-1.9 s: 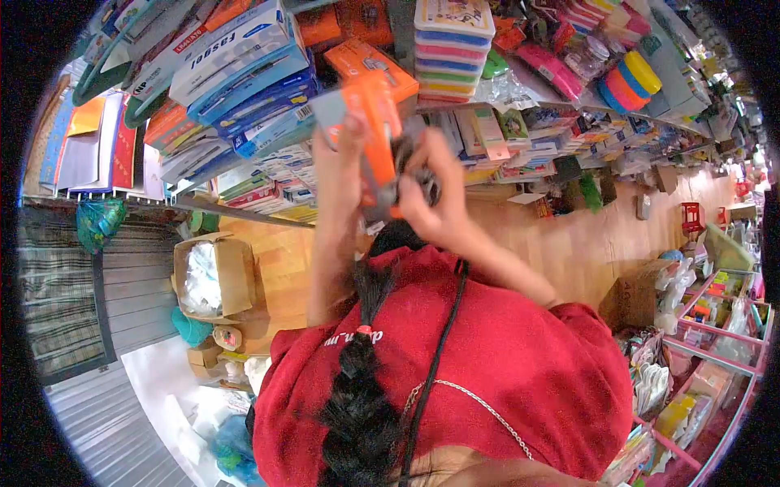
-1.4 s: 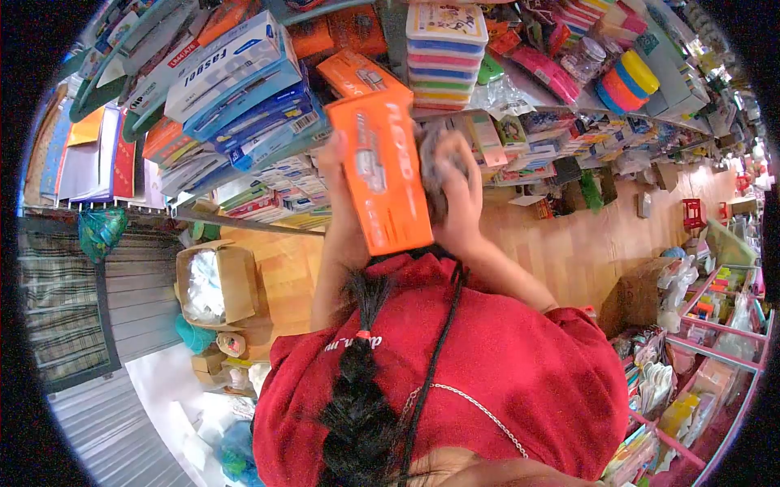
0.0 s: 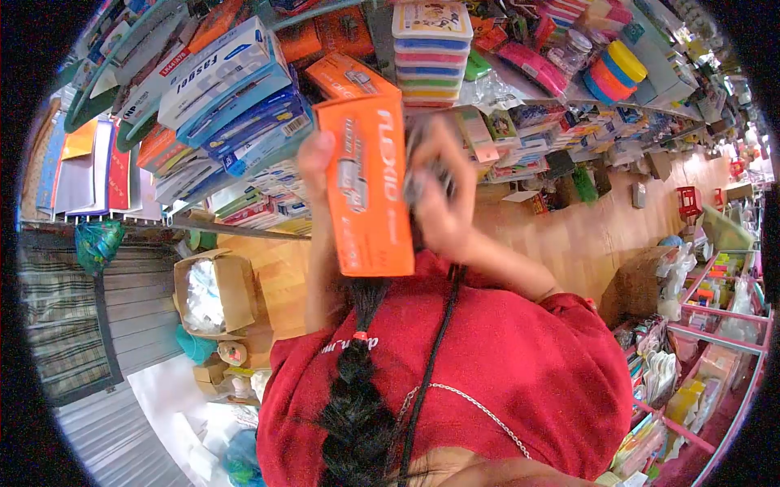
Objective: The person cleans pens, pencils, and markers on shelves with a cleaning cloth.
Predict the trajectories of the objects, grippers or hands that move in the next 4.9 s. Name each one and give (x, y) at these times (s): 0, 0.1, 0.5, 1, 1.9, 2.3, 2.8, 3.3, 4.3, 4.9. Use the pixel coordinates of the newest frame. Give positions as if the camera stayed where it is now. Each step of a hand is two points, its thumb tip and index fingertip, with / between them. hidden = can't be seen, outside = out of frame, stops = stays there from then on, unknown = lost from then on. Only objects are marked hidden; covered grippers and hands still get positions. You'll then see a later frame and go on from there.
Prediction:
orange Flexio battery box: (366, 185) (399, 200) (375, 188) (380, 193) (360, 145) (391, 138) (355, 145) (408, 174) (401, 201) (334, 147)
gray cleaning cloth: (427, 170) (441, 114) (426, 146) (423, 147) (434, 185) (455, 197) (465, 176) (453, 127) (393, 131) (381, 167)
left hand: (306, 134)/(362, 114) (345, 148)/(378, 115) (320, 145)/(365, 122) (309, 152)/(361, 120) (290, 111)/(311, 93) (331, 141)/(364, 72) (266, 178)/(327, 95) (358, 125)/(403, 112) (327, 135)/(369, 110) (276, 127)/(326, 100)
right hand: (413, 176)/(418, 169) (442, 116)/(439, 111) (419, 153)/(422, 146) (417, 151)/(416, 143) (392, 237)/(411, 137) (459, 198)/(414, 146) (489, 145)/(456, 134) (439, 113)/(449, 105) (409, 151)/(397, 71) (375, 203)/(370, 117)

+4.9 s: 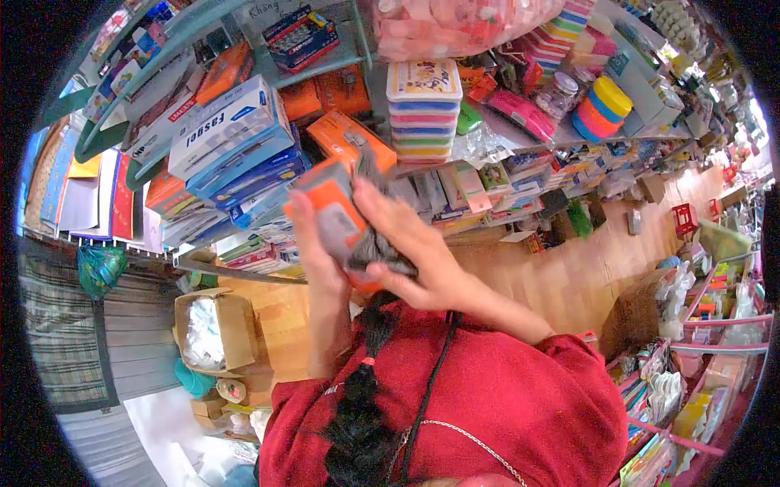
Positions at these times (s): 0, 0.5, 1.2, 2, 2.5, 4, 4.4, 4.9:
orange Flexio battery box: (335, 217) (341, 190) (359, 226) (351, 198) (355, 195) (374, 146) (362, 141) (330, 128)
gray cleaning cloth: (378, 237) (424, 223) (363, 208) (373, 255) (376, 248) (469, 210) (454, 205) (431, 199)
left hand: (283, 198)/(326, 170) (275, 219)/(290, 173) (326, 198)/(334, 151) (328, 192)/(335, 146) (342, 196)/(336, 150) (356, 152)/(395, 117) (342, 150)/(380, 113) (228, 59)/(198, 75)
right hand: (373, 269)/(366, 192) (408, 227)/(417, 178) (368, 206)/(347, 138) (387, 242)/(387, 165) (391, 229)/(391, 154) (504, 187)/(502, 157) (487, 182)/(481, 156) (462, 168)/(455, 141)

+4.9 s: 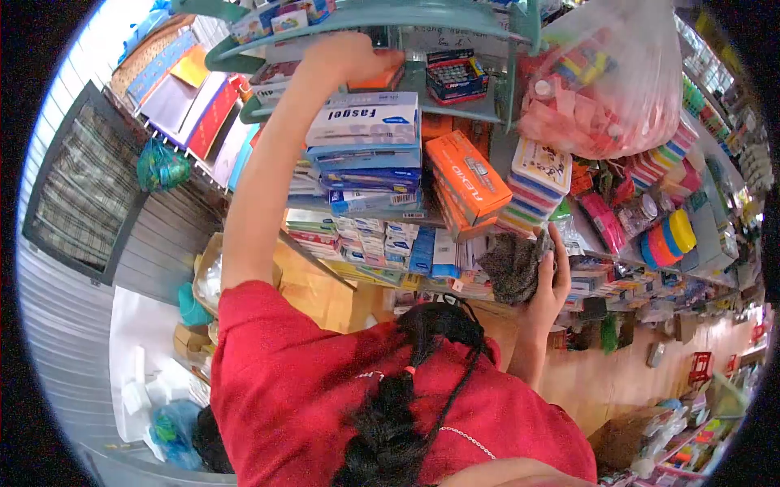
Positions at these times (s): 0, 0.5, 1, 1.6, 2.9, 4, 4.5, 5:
orange Flexio battery box: (378, 73) (376, 67) (361, 56) (302, 167) (484, 241) (531, 329) (561, 338) (566, 313)
gray cleaning cloth: (513, 267) (520, 269) (519, 266) (526, 260) (484, 306) (642, 339) (653, 347) (626, 349)
left hand: (400, 65)/(363, 61) (390, 75)/(358, 68) (344, 56)/(329, 48) (235, 160)/(266, 116) (477, 199)/(510, 184) (597, 281)/(588, 262) (621, 310)/(612, 299) (627, 278)/(622, 270)
right hand: (548, 253)/(551, 228) (558, 258)/(559, 236) (555, 253)/(558, 232) (565, 252)/(560, 245) (481, 308)/(496, 310) (649, 329)/(648, 333) (662, 338)/(658, 341) (626, 341)/(629, 349)

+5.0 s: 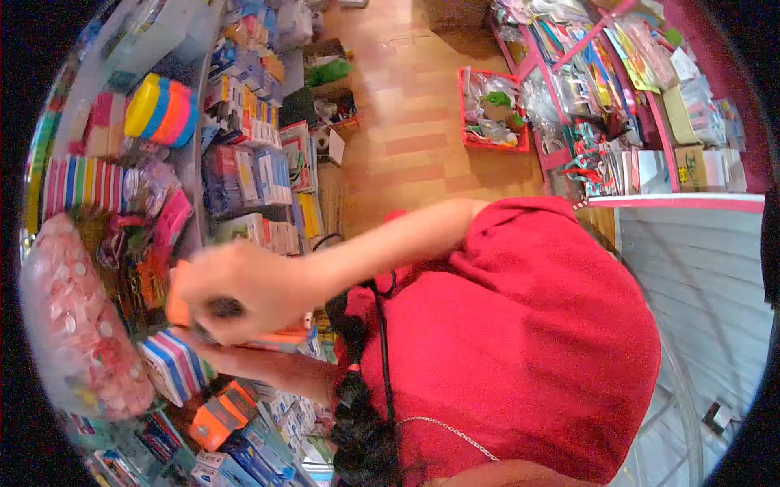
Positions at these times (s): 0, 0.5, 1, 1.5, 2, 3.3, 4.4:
orange Flexio battery box: (250, 319) (207, 354) (220, 376) (237, 392) (236, 402) (206, 320) (183, 323)
gray cleaning cloth: (222, 309) (257, 371) (250, 381) (231, 389) (254, 408) (272, 359) (216, 376)
left hand: (166, 330)/(171, 295) (174, 390)/(170, 343) (194, 407)/(184, 367) (200, 426)/(177, 366) (208, 434)/(178, 377) (272, 396)/(224, 346) (223, 378)/(201, 361)
right hand: (212, 326)/(218, 308) (252, 371)/(251, 359) (241, 379)/(246, 372) (207, 385)/(218, 377) (229, 402)/(234, 395) (192, 300)/(189, 313) (193, 319)/(194, 341)

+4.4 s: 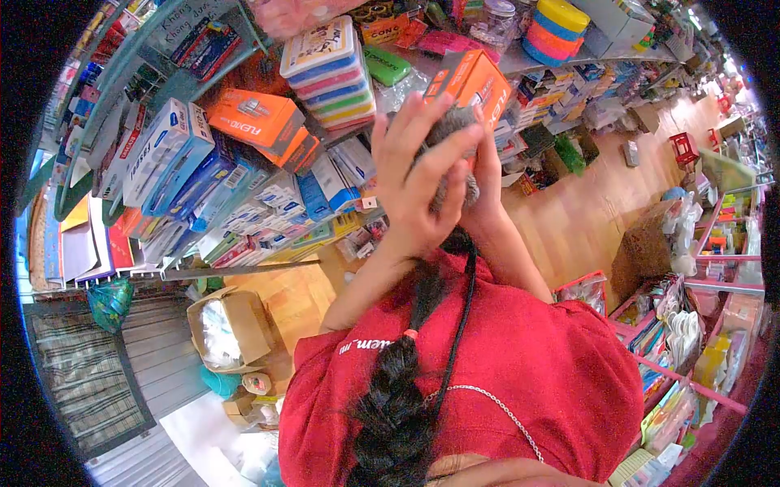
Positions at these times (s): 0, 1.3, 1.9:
orange Flexio battery box: (469, 97) (428, 183) (450, 156)
gray cleaning cloth: (451, 149) (418, 103) (421, 133)
left hand: (456, 160)/(469, 131) (394, 70)/(417, 44) (401, 133)/(411, 94)
right hand: (488, 116)/(433, 104) (434, 159)/(408, 157) (451, 135)/(427, 126)

